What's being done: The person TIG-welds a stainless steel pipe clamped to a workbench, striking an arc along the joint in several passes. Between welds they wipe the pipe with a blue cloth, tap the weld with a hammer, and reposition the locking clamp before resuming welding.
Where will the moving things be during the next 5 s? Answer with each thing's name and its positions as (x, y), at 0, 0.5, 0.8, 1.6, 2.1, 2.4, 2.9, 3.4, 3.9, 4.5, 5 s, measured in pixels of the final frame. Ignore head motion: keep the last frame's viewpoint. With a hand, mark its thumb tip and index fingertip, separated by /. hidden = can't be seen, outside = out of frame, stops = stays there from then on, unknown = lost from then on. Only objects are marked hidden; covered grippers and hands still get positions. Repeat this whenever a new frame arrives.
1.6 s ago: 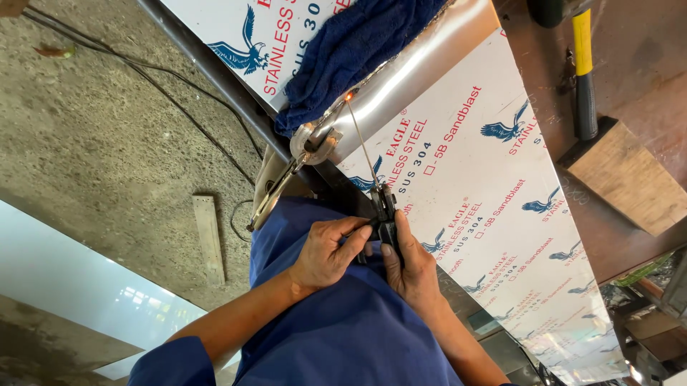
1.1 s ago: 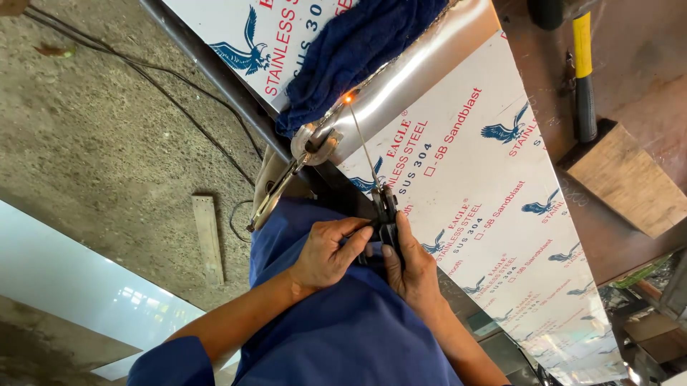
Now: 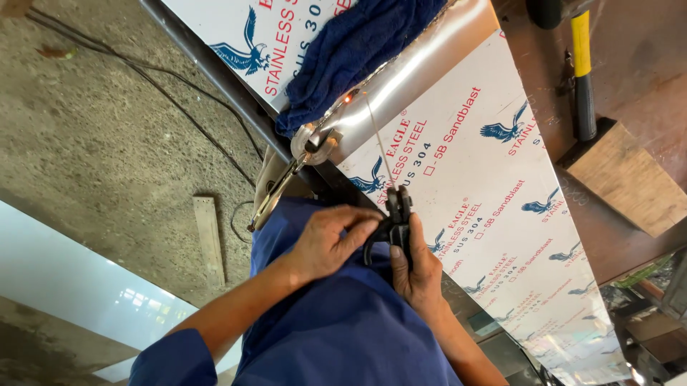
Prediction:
black electrode holder with welding rod: (399, 219) (437, 257) (445, 279) (407, 302) (352, 296) (349, 311) (353, 314) (362, 312) (377, 295) (456, 220) (448, 227)
dark blue cloth: (349, 56) (383, 67) (386, 90) (355, 81) (355, 81) (359, 86) (354, 85) (357, 85) (357, 81) (351, 82) (362, 66)
left hand: (371, 225)/(377, 215) (338, 85)/(362, 70) (339, 104)/(338, 71) (252, 55)/(252, 31) (240, 99)/(239, 71) (311, 104)/(361, 71) (340, 104)/(358, 90) (346, 105)/(367, 97) (346, 108)/(367, 98) (347, 105)/(360, 94) (358, 99)/(376, 81)
right hand: (396, 247)/(418, 215) (421, 276)/(455, 249) (426, 291)/(458, 269) (388, 302)/(424, 295) (336, 296)/(372, 291) (332, 309)/(367, 303) (336, 309)/(369, 304) (344, 308)/(376, 301) (356, 299)/(387, 291) (433, 219)/(464, 225) (415, 228)/(445, 236)

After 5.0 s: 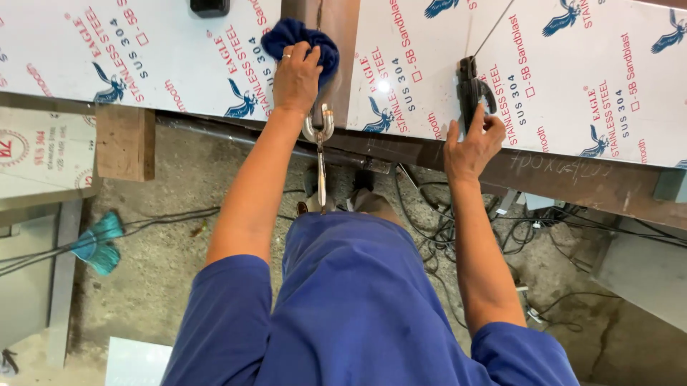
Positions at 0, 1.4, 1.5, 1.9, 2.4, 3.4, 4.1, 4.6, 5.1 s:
dark blue cloth: (302, 49) (311, 59) (300, 55) (325, 69) (324, 65) (282, 58) (260, 60) (258, 66) (258, 66)
left hand: (320, 71)/(317, 49) (317, 71)/(319, 61) (312, 80)/(315, 66) (339, 95)/(340, 80) (351, 93)/(348, 72) (304, 78)/(291, 57) (287, 76)/(273, 57) (262, 88)/(247, 92) (278, 95)/(276, 87)
right hand: (452, 125)/(480, 107) (400, 208)/(412, 197) (400, 211)/(412, 200) (385, 209)/(397, 197) (375, 208)/(384, 196) (373, 170)/(378, 149) (339, 104)/(345, 71) (346, 119)/(354, 100) (362, 103)/(360, 102)

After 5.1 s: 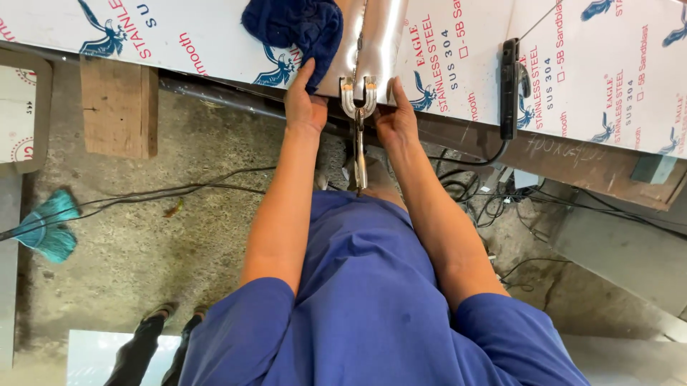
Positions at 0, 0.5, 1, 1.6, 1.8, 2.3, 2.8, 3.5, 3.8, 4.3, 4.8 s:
dark blue cloth: (297, 28) (297, 28) (295, 29) (342, 16) (340, 13) (345, 19) (335, 14) (343, 16) stops
left hand: (311, 63)/(305, 54) (304, 61)/(308, 49) (318, 38)/(300, 6) (354, 46)/(356, 22) (353, 47)/(356, 22) (358, 57)/(352, 26) (344, 51)/(347, 26) (358, 48)/(361, 21) (361, 50)/(361, 23) (364, 43)/(361, 17) (367, 40)/(363, 14)
right hand: (400, 79)/(391, 78) (397, 79)/(389, 78) (392, 86)/(382, 93) (440, 103)/(439, 102) (419, 105)/(420, 102) (389, 169)/(394, 163) (389, 189)/(395, 180) (421, 158)/(421, 143) (611, 138)/(583, 115) (557, 106)/(529, 86) (480, 122)/(462, 102)

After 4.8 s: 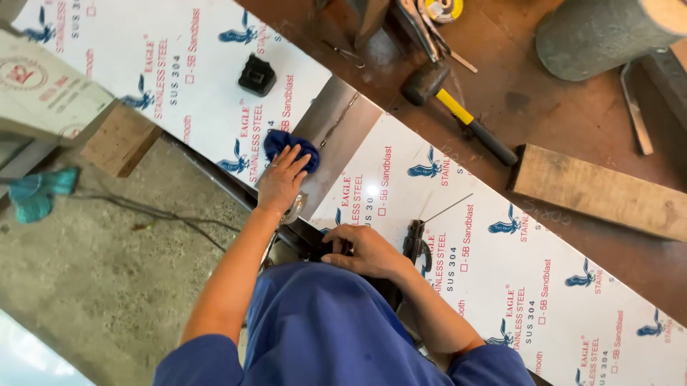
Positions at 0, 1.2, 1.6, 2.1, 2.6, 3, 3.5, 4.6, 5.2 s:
left hand: (305, 172)/(309, 156) (306, 174)/(308, 158) (305, 172)/(306, 155) (312, 192)/(311, 186) (227, 258)/(216, 273) (50, 271)/(56, 278) outside outside outside
right hand: (324, 263)/(325, 243) (329, 247)/(330, 234) (331, 250)/(333, 236) (316, 267)/(317, 253) (232, 274)/(237, 258) (63, 299)/(75, 282) outside/(3, 160) outside outside

